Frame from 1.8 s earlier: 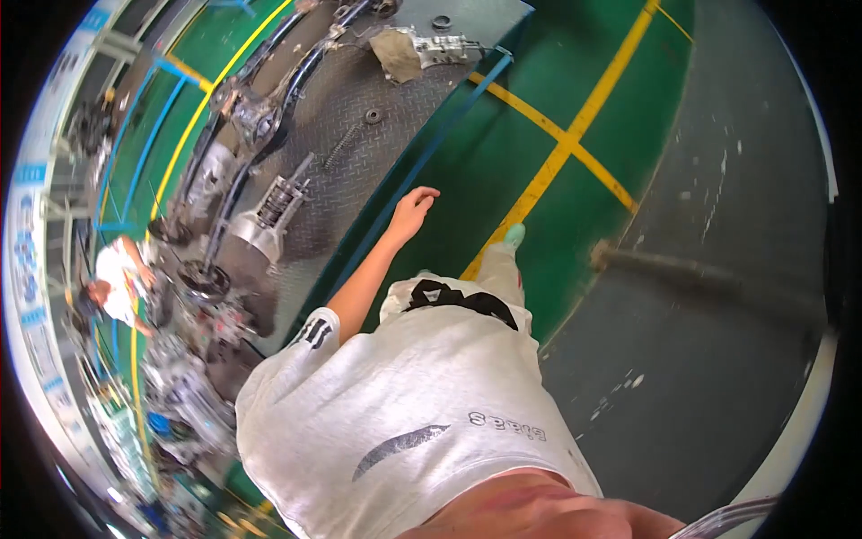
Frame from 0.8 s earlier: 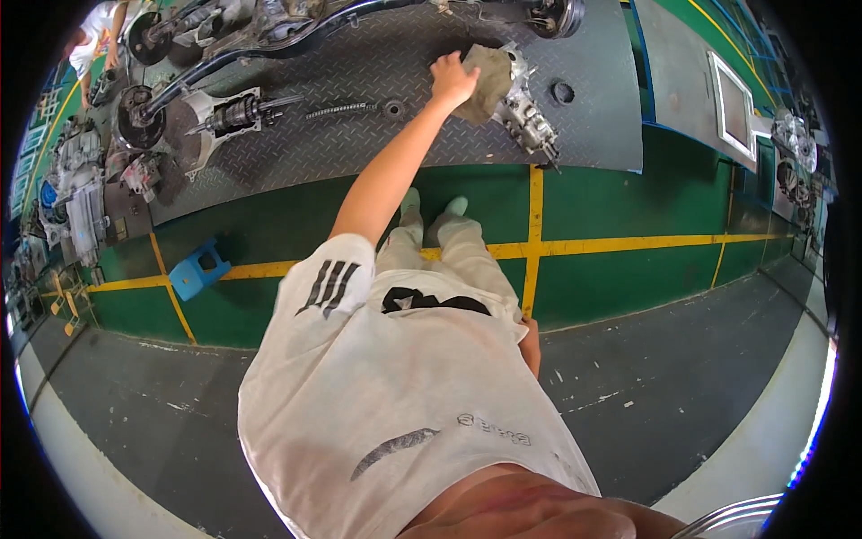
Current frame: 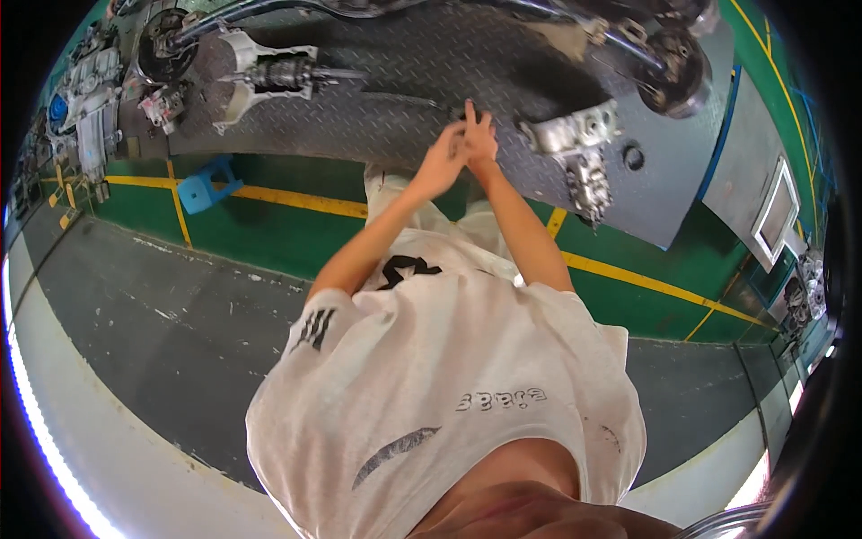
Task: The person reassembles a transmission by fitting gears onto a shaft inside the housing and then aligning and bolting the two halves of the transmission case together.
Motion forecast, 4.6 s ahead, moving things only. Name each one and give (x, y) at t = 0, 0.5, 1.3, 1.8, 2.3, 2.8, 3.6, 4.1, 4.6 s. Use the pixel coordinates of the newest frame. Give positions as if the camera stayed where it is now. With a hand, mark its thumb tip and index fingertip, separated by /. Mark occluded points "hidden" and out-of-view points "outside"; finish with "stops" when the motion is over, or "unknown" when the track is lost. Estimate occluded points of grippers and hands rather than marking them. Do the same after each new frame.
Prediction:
small steel gear: (458, 115) (431, 97) (379, 78) (344, 80) (335, 77) (325, 75) hidden hidden hidden
transmission shaft with gear cluster: (283, 73) (283, 73) (305, 73) (297, 74) (300, 74) (298, 77) (280, 74) (290, 71) (287, 69)
left hand: (460, 147)/(457, 122) (242, 128)/(247, 120) (234, 86)/(226, 73) (238, 89)/(223, 72) (241, 85)/(219, 72) (240, 75)/(236, 74) (330, 80)/(339, 52) (325, 82)/(334, 58) (325, 76)/(332, 57)
right hand: (452, 138)/(466, 104) (419, 97)/(442, 87) (388, 70)/(375, 80) (353, 72)/(349, 82) (342, 78)/(339, 86) (332, 74)/(342, 69) (346, 90)/(349, 79) (328, 83)/(326, 87) (349, 88)/(358, 85)

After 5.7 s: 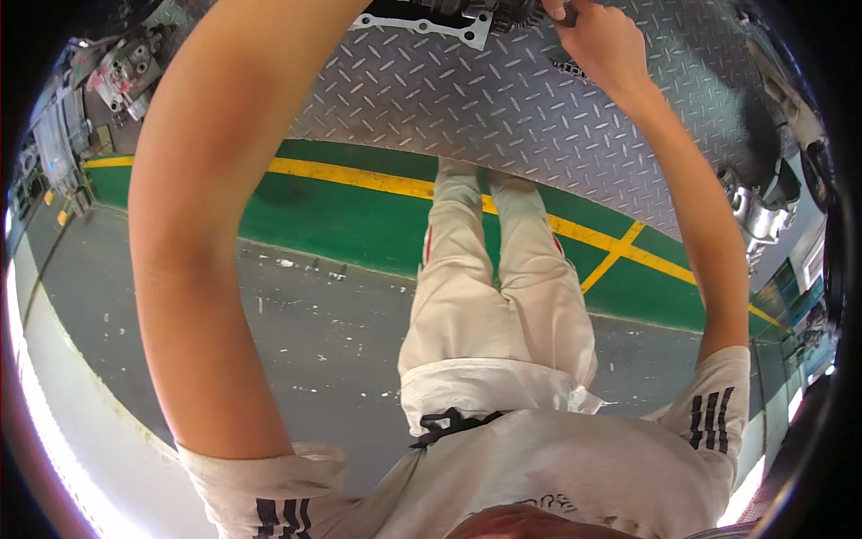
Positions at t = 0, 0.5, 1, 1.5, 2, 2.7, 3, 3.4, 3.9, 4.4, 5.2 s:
small steel gear: (525, 11) (539, 3) (539, 3) (538, 4) (534, 6) (540, 10) (533, 9) (532, 10) (520, 5) (482, 0) outside
transmission shaft with gear cluster: (458, 5) outside outside outside outside outside outside outside outside outside outside
left hand: (559, 24)/outside (558, 19)/outside (596, 31)/(586, 0) (489, 45)/(499, 34) (498, 40)/(508, 28) (515, 38)/(505, 21) (503, 41)/(502, 30) (507, 48)/(501, 29) (497, 54)/(497, 41) (459, 215)/(459, 190) (772, 185)/(775, 171)
right hand: (560, 25)/(576, 26) (551, 34)/(570, 29) (534, 40)/(542, 12) (518, 33)/(538, 5) (534, 12)/(546, 30) (534, 33)/(557, 32) (524, 50)/(556, 32) (517, 49)/(558, 33) (498, 40)/(513, 12) (453, 35)/(520, 12) (720, 273)/(713, 269)

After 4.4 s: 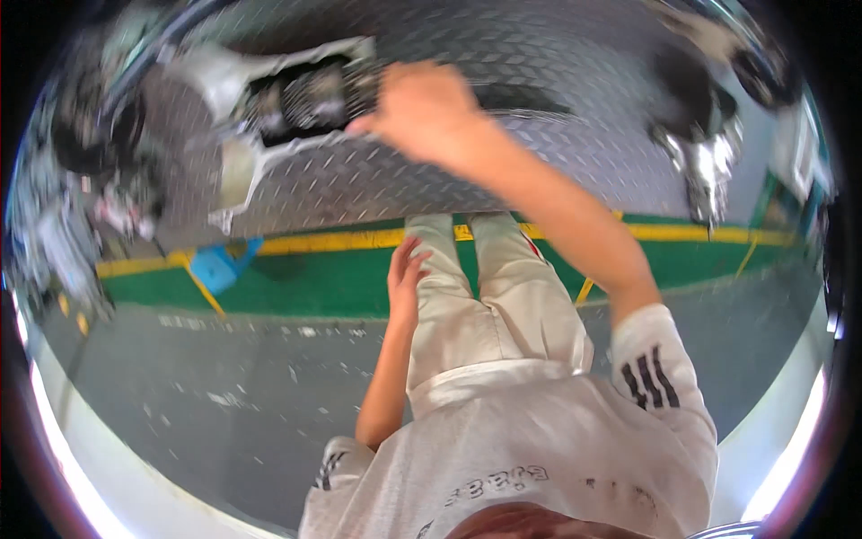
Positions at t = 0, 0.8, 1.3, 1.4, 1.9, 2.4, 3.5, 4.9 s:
small steel gear: (377, 85) (336, 99) (336, 99) (336, 99) hidden hidden hidden hidden
silver transmission case half with shift rods: (704, 159) (705, 157) (702, 182) (694, 192) (315, 179) (201, 135) (191, 131) (207, 112)
transmission shaft with gear cluster: (310, 100) (286, 109) (286, 109) (286, 109) (286, 109) hidden hidden hidden
left hand: (421, 256)/(418, 236) (694, 111)/(693, 96) (695, 152)/(694, 144) (677, 163)/(672, 151) (213, 219)/(217, 215) (140, 167)/(152, 166) (157, 224)/(159, 224) (120, 245)/(138, 246)
right hand: (357, 133)/(401, 89) (692, 214)/(686, 213) (686, 232)/(679, 228) (693, 238)/(682, 235) (597, 170)/(574, 170) (446, 81)/(442, 103) (446, 119)/(450, 125) (444, 134)/(455, 129)

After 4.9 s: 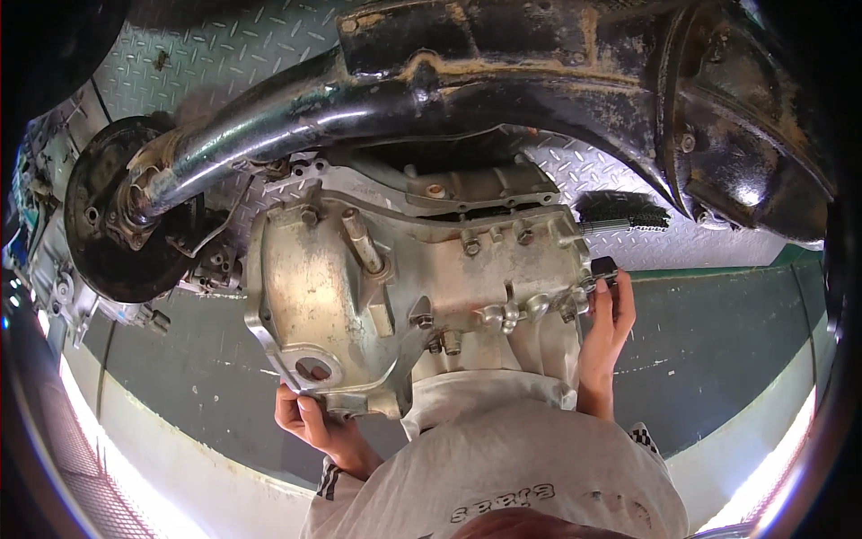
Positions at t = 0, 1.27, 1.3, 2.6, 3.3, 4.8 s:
silver transmission case half with shift rods: (404, 290) (412, 288) (410, 288) (399, 286) (398, 289) (410, 245)
left hand: (298, 401)/(309, 385) (282, 389)/(291, 363) (283, 388)/(295, 363) (297, 381)/(280, 357) (413, 331)/(388, 331) (452, 337)/(455, 334)
right hand: (599, 282)/(603, 268) (603, 290)/(605, 272) (603, 288)/(604, 270) (599, 295)/(631, 260) (431, 292)/(460, 276) (422, 203)/(449, 169)

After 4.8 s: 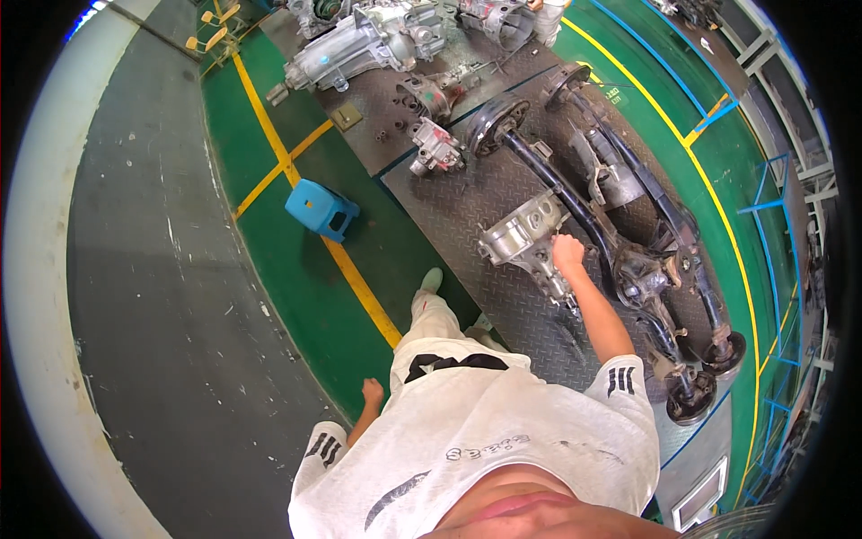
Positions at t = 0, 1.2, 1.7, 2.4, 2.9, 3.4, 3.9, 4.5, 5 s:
left hand: (375, 373)/(373, 377) (381, 243)/(383, 247) (376, 286)/(377, 290) (382, 276)/(383, 278) (381, 280)/(381, 280) (377, 280)/(379, 280) (366, 283)/(367, 282) (365, 294)/(364, 295) (369, 301)/(371, 305)
right hand: (554, 239)/(563, 241) (566, 303)/(573, 304) (567, 299)/(573, 310) (565, 303)/(570, 312) (562, 295)/(569, 303) (563, 291)/(565, 306) (574, 284)/(577, 300) (577, 281)/(585, 291) (583, 278)/(589, 291)

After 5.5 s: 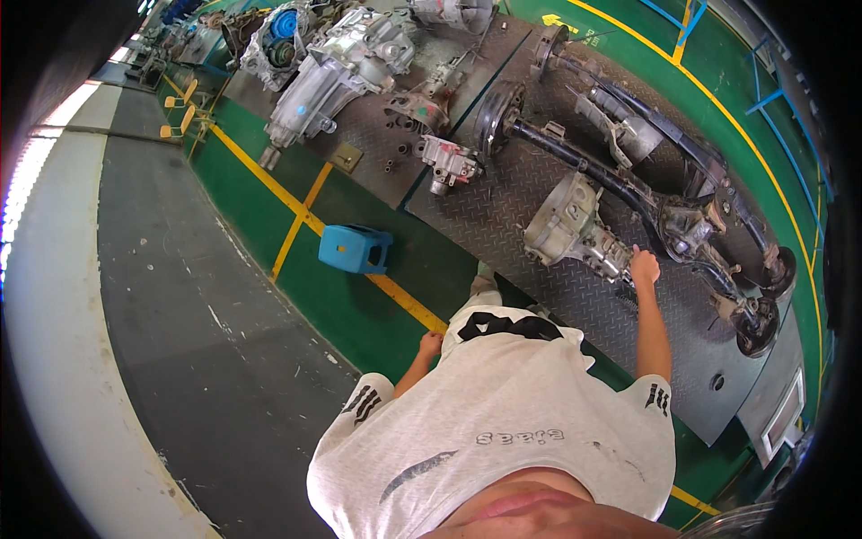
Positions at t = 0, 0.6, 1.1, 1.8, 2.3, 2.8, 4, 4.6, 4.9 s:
small metal sleeve: hidden hidden hidden (392, 176) (503, 213) (641, 303) (632, 278) (602, 321) (612, 320)
left hand: (440, 332)/(442, 333) (454, 333)/(452, 335) (424, 265)/(424, 264) (394, 177)/(388, 176) (490, 206)/(490, 212) (596, 296)/(601, 307) (580, 292)/(587, 299) (550, 318)/(550, 322) (550, 312)/(550, 315)
right hand: (634, 248)/(642, 258) (634, 256)/(646, 253) (633, 247)/(643, 253) (592, 336)/(600, 343) (510, 231)/(533, 207) (634, 303)/(640, 297) (628, 281)/(636, 277) (594, 321)/(614, 320) (607, 318)/(616, 318)

